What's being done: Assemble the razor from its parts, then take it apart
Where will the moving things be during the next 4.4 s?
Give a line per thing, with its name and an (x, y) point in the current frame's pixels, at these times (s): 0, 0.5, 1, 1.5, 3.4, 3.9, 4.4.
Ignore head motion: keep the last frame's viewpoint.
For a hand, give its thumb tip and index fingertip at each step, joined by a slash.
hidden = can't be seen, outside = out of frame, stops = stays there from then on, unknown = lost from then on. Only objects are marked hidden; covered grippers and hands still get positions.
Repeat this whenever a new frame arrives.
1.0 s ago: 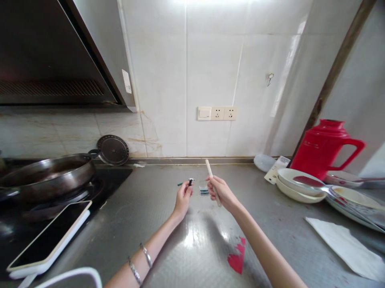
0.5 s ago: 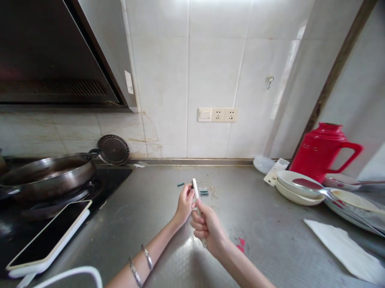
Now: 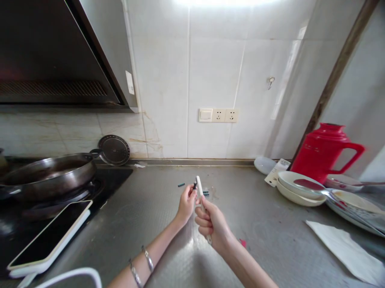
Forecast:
white toothbrush: (203, 207) (206, 210) (205, 215) (209, 178) hidden (211, 187) (214, 187)
left hand: (197, 190)/(197, 190) (197, 191)/(198, 190) (198, 192)/(198, 192) (195, 190)/(194, 192) (201, 196)/(200, 202) unknown
right hand: (200, 198)/(200, 211) (204, 200)/(202, 210) (204, 201)/(202, 209) (207, 177)/(205, 183) unknown

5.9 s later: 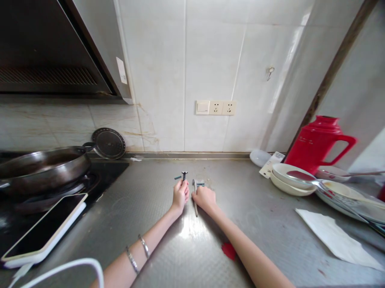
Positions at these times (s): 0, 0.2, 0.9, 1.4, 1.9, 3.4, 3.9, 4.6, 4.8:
black and silver razor handle: (184, 178) (184, 178) (189, 180) (191, 181) (191, 181) (187, 177) (186, 178) (192, 183) (191, 184)
teal razor cartridge: (200, 184) (200, 184) (200, 184) (200, 184) (200, 184) (198, 175) (197, 177) (192, 172) (191, 172)
left hand: (188, 180)/(187, 186) (188, 180)/(187, 186) (192, 182)/(192, 187) (194, 183)/(194, 186) (194, 183)/(194, 185) (190, 180)/(190, 181) (189, 179)/(191, 178) (196, 187)/(193, 184) (196, 186)/(193, 184)
right hand: (195, 192)/(198, 194) (195, 192)/(197, 194) (205, 182)/(203, 183) (202, 183)/(200, 184) (201, 183)/(200, 185) (202, 176)/(197, 177) (201, 178)/(197, 178) (198, 173)/(194, 173) (197, 174)/(193, 173)

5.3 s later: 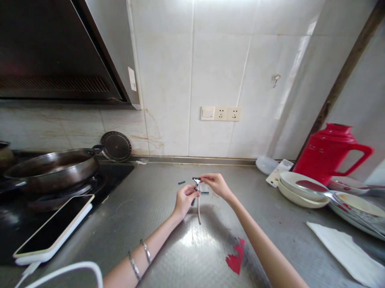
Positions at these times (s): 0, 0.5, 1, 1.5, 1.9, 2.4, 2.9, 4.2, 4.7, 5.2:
black and silver razor handle: (196, 190) (196, 190) (196, 190) (196, 191) (196, 189) (191, 191) (189, 189) (191, 198) stops
teal razor cartridge: (196, 178) (197, 178) (196, 179) (197, 179) (197, 177) (193, 176) (189, 173) (191, 186) stops
left hand: (200, 193)/(197, 190) (201, 192)/(197, 190) (200, 193)/(197, 191) (201, 192)/(198, 190) (201, 191)/(198, 188) (193, 185)/(195, 183) (190, 183)/(193, 181) (175, 185)/(180, 179) (177, 187)/(181, 183) (178, 183)/(178, 183)
right hand: (202, 179)/(198, 179) (202, 180)/(198, 180) (202, 180)/(198, 181) (202, 180)/(198, 181) (203, 179)/(199, 179) (204, 176)/(201, 178) (194, 193)/(196, 201) (190, 200)/(193, 199) (221, 191)/(224, 199) (222, 191)/(224, 199)

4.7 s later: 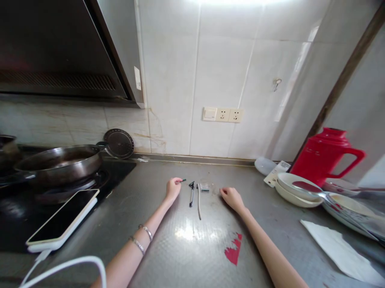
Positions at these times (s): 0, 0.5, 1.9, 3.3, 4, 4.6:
teal razor cartridge: (183, 180) (183, 180) (199, 189) (208, 184) (206, 187) (205, 187)
left hand: (179, 184)/(183, 181) (180, 180)/(179, 180) (195, 191)/(196, 191) (180, 186)/(183, 184) stops
right hand: (221, 189)/(223, 197) (222, 190)/(224, 197) (207, 191)/(204, 188) (212, 186)/(211, 185) stops

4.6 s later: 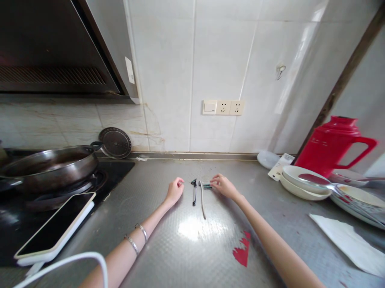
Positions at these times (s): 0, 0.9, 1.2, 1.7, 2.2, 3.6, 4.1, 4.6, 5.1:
black and silver razor handle: (194, 194) (194, 193) (193, 192) (229, 188) (240, 193) stops
white toothbrush: (202, 200) (202, 200) (202, 200) (202, 200) (203, 199) (240, 196) (254, 197) stops
teal razor cartridge: (194, 182) (193, 181) (191, 180) (223, 177) (235, 181) hidden (235, 182) stops
left hand: (181, 186)/(184, 184) (180, 185)/(183, 184) (180, 185)/(183, 184) (186, 185)/(186, 188) (203, 198)/(198, 202) (225, 202)/(220, 204) (207, 191)/(204, 178) (205, 190)/(204, 179) (204, 189)/(203, 178)
right hand: (212, 184)/(210, 184) (194, 195)/(195, 191) (194, 194)/(194, 191) (230, 189)/(235, 197) (244, 196)/(247, 200) (238, 189)/(240, 199) (251, 192)/(256, 200) (248, 192)/(251, 197) (254, 181)/(256, 186)

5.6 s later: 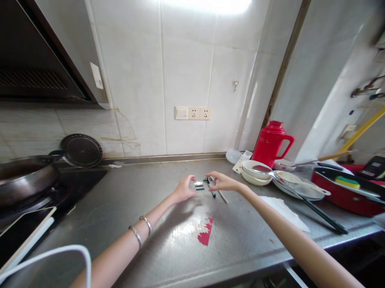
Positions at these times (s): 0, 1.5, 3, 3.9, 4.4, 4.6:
teal razor cartridge: (199, 186) (223, 184) (221, 186) (221, 186) hidden hidden
clear plastic cartridge case: (199, 186) (223, 185) (221, 187) (221, 187) hidden hidden
left hand: (196, 192)/(196, 178) (156, 184)/(157, 181) (157, 193)/(157, 196) stops
right hand: (210, 190)/(205, 177) (226, 189)/(221, 178) (184, 192)/(187, 198) (193, 185)/(191, 186) (211, 185)/(212, 183) (211, 186)/(211, 184)

